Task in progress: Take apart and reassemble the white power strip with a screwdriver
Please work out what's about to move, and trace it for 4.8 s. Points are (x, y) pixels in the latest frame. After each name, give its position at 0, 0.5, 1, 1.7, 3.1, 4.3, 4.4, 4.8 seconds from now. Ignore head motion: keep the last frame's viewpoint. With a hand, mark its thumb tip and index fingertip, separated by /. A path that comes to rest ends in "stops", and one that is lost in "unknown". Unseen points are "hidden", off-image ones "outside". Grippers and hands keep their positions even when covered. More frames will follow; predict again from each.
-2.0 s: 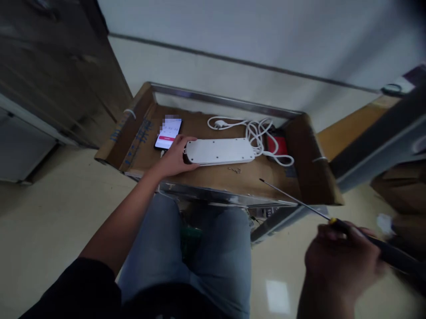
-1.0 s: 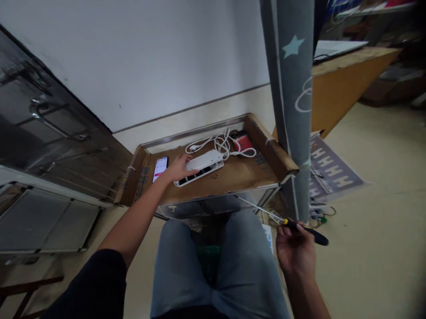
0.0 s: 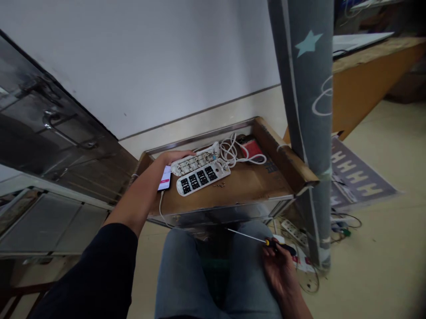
black and yellow screwdriver: (270, 244) (268, 243) (268, 244) (275, 247) (225, 169) (220, 171) (222, 171) (216, 162)
left hand: (198, 155)/(197, 165) (196, 155)/(197, 164) (198, 153)/(196, 152) unknown
right hand: (274, 244)/(270, 241) (272, 244)/(270, 241) (272, 244)/(271, 242) (286, 246)/(278, 245) (230, 163)/(232, 164) (215, 174)/(224, 168) (218, 176)/(226, 170) (218, 173)/(218, 161)

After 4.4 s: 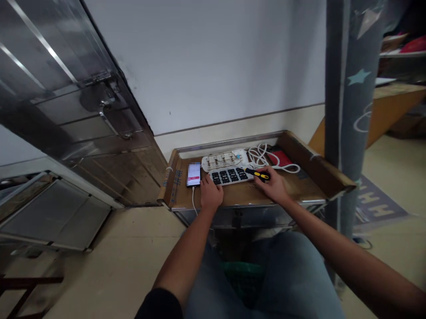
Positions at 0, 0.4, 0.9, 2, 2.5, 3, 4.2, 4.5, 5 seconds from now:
black and yellow screwdriver: (255, 173) (247, 164) (248, 166) (247, 167) (250, 164) (255, 165) (265, 169) (264, 165) (262, 163)
right hand: (253, 176)/(257, 173) (249, 175)/(248, 164) (252, 172)/(254, 163) (251, 171)/(253, 162) (255, 169)/(258, 160) (257, 167)/(262, 160) (266, 166)/(272, 163) stops

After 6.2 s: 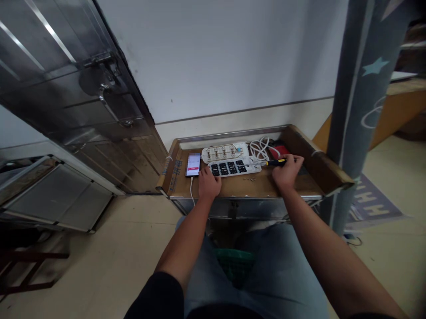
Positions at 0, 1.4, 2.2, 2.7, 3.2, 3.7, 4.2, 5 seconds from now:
black and yellow screwdriver: (270, 163) (270, 157) (274, 159) (277, 162) (279, 164) (278, 161) (278, 157) (276, 152)
right hand: (276, 161)/(282, 159) (275, 159)/(281, 156) (279, 157)/(285, 158) (283, 157)/(289, 158) (286, 158)/(291, 161) (286, 158)/(291, 160) (285, 158)/(291, 157) (282, 156)/(288, 156)

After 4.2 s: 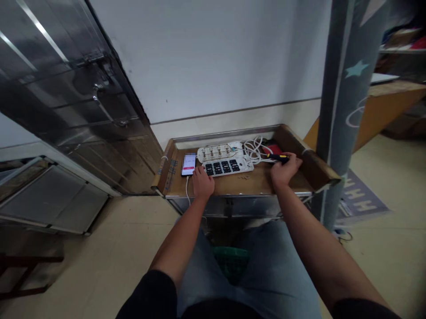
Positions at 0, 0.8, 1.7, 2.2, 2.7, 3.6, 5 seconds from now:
black and yellow screwdriver: (271, 156) (269, 151) (267, 155) (270, 156) (268, 155) (267, 155) (264, 172)
left hand: (208, 176)/(205, 169) (208, 176)/(206, 172) (210, 177)/(212, 174) (210, 177)/(210, 174) (210, 176)/(209, 174) stops
right hand: (277, 156)/(283, 156) (275, 155)/(281, 155) (275, 155)/(281, 155) (276, 155)/(282, 156) (275, 156)/(281, 156) (273, 156)/(279, 156) (262, 180)/(277, 185)

